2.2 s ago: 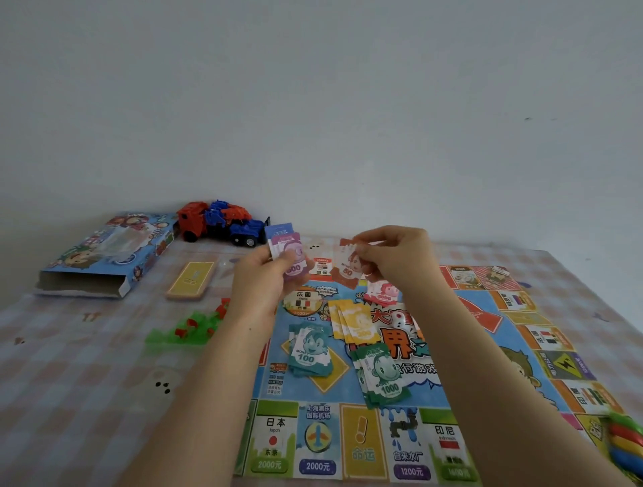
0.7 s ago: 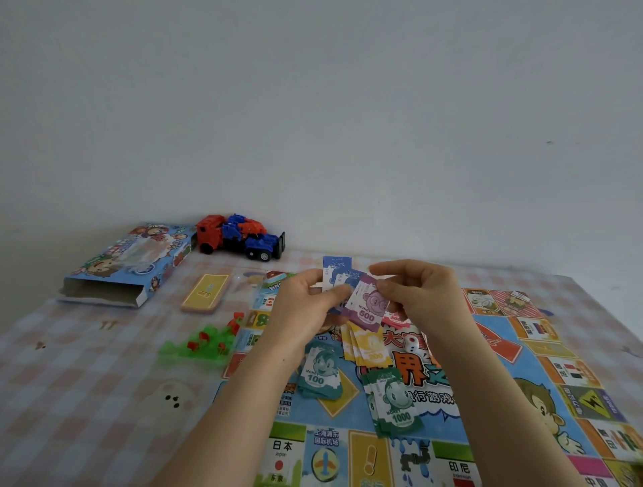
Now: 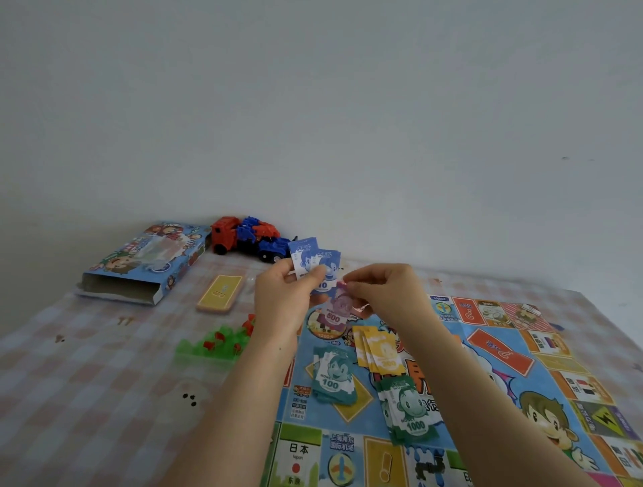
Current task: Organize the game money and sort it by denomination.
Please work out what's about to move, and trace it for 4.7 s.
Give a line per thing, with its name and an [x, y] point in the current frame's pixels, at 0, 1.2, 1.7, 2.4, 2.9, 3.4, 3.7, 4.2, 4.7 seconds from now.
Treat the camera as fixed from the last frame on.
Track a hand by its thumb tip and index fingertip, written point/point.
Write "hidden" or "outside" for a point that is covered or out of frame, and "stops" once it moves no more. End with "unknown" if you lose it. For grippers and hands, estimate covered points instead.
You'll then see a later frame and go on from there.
blue 10 play money stack: [315, 264] [494, 388] [502, 405] [499, 399] [490, 395] [496, 397] [496, 397] [556, 353] [600, 317]
purple 500 play money note: [342, 305] [333, 316] stops
left hand: [322, 265]/[321, 259] [497, 378]/[492, 395] [502, 387]/[487, 392] [481, 386]/[472, 401] [475, 376]/[468, 394] [483, 384]/[467, 399] [488, 388]/[465, 406] [552, 359]/[544, 375] [568, 304]/[564, 287]
right hand: [350, 283]/[344, 281] [507, 337]/[500, 365] [513, 362]/[511, 386] [517, 354]/[512, 390] [514, 356]/[500, 395] [515, 396]/[508, 394] [508, 396]/[508, 399] [575, 357]/[583, 365] [613, 311]/[619, 318]

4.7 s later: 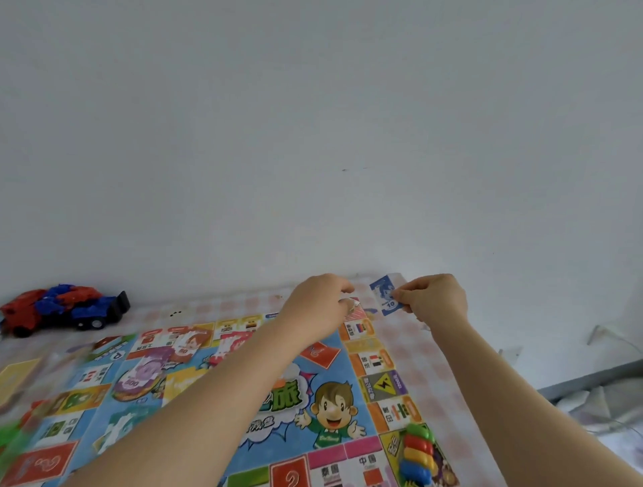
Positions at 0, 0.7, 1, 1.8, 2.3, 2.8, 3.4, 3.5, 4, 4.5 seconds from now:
blue 10 play money stack: [386, 295] [376, 304] stops
left hand: [351, 294]/[354, 279] [369, 312]/[370, 309] [367, 313]/[371, 308] [233, 302]/[240, 274] [112, 325]/[115, 292] [155, 331]/[157, 300] [154, 346]/[164, 313] [153, 346]/[164, 313] [162, 344]/[165, 316] [168, 334]/[164, 355]
right hand: [393, 288]/[395, 293] [382, 302]/[383, 302] [390, 294]/[388, 300] [267, 296]/[264, 305] [175, 327]/[175, 319] [200, 331]/[197, 320] [191, 347]/[211, 328] [189, 349]/[210, 326] [188, 340]/[183, 328] [171, 311]/[179, 328]

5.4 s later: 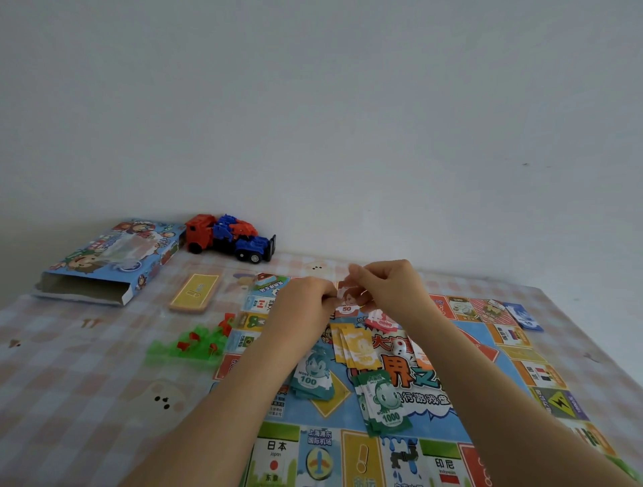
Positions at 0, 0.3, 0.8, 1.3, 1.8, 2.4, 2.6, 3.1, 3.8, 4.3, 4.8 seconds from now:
brown 50 play money stack: [348, 298] [349, 299] [350, 301] [352, 284] [402, 279] [555, 310] [590, 333] [555, 351] stops
left hand: [341, 291]/[332, 308] [341, 290]/[333, 305] [345, 296]/[342, 298] [346, 287]/[342, 287] [399, 287]/[394, 291] [511, 301]/[507, 300] [538, 316]/[530, 314] [549, 338]/[543, 324] [553, 354]/[545, 346] [524, 317]/[522, 295] [435, 298]/[432, 277]
right hand: [352, 265]/[348, 283] [368, 298]/[363, 293] [356, 302]/[357, 300] [362, 286]/[363, 284] [413, 283]/[418, 284] [565, 316]/[569, 319] [599, 339]/[607, 342] [571, 356]/[568, 356] [568, 351]/[567, 349] [553, 319]/[544, 318] [472, 309]/[456, 309]

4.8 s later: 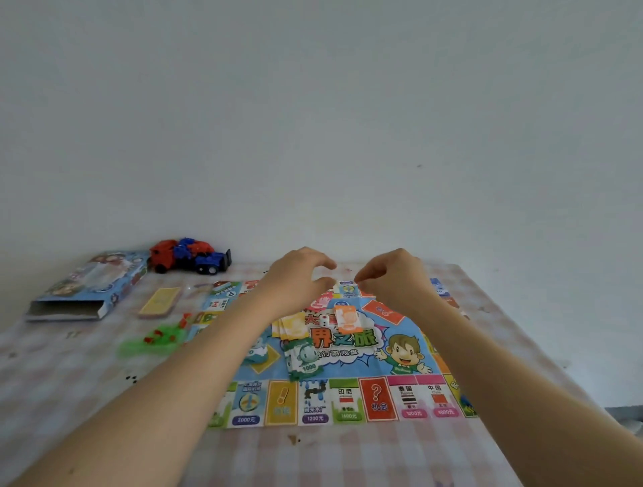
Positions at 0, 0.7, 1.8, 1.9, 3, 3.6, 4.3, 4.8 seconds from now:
teal 100 play money stack: [256, 352] [256, 352] [256, 352] [256, 352] [253, 344] [261, 324] stops
left hand: [335, 275]/[337, 261] [276, 280]/[278, 264] [281, 280]/[283, 270] [271, 276]/[272, 267] [262, 355]/[256, 325] [255, 338]/[260, 314] [261, 339]/[264, 326] [264, 336]/[269, 325]
right hand: [366, 280]/[354, 282] [303, 284]/[290, 282] [326, 294]/[320, 291] [320, 298]/[315, 295] [271, 326]/[265, 314] [265, 321]/[266, 316] [264, 320]/[264, 315] [266, 301]/[263, 309]

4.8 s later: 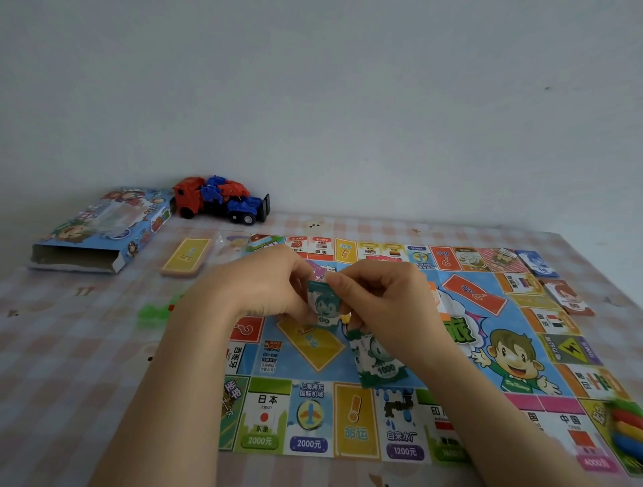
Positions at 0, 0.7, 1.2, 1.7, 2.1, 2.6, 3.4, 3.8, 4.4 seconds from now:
teal 100 play money stack: [325, 304] [325, 304] [321, 286] [332, 267] [467, 249] [628, 333] [610, 344] stops
left hand: [323, 317]/[328, 303] [328, 311]/[329, 309] [322, 289]/[325, 289] [331, 273]/[326, 280] [458, 261]/[457, 265] [578, 315]/[579, 296] [580, 330]/[601, 327] [590, 312]/[617, 289] [437, 275]/[451, 252]
right hand: [331, 275]/[327, 285] [329, 283]/[322, 280] [337, 279]/[335, 279] [345, 263]/[345, 262] [479, 243]/[487, 246] [638, 333]/outside [620, 344]/[622, 337] outside/[633, 313] [482, 279]/[466, 282]

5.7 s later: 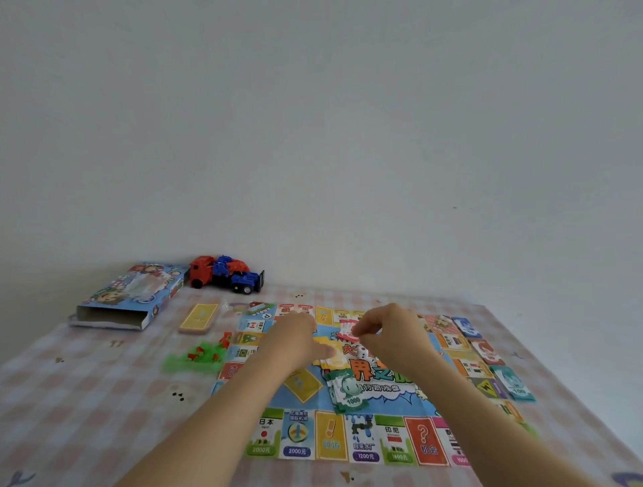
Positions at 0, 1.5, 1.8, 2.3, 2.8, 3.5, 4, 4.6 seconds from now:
yellow play money stack: [331, 352] [335, 332] [335, 336] [333, 335] [335, 335] [335, 336] [332, 318] [420, 322]
left hand: [336, 347]/[313, 326] [334, 335]/[331, 319] [336, 338]/[331, 334] [330, 331]/[324, 343] [328, 334]/[322, 349] [329, 333]/[323, 347] [334, 320]/[326, 338] [423, 328]/[414, 344]
right hand: [366, 331]/[350, 330] [332, 308]/[332, 321] [338, 309]/[337, 323] [334, 309]/[334, 326] [338, 315]/[339, 333] [340, 316]/[338, 332] [349, 298]/[344, 308] [427, 320]/[430, 321]

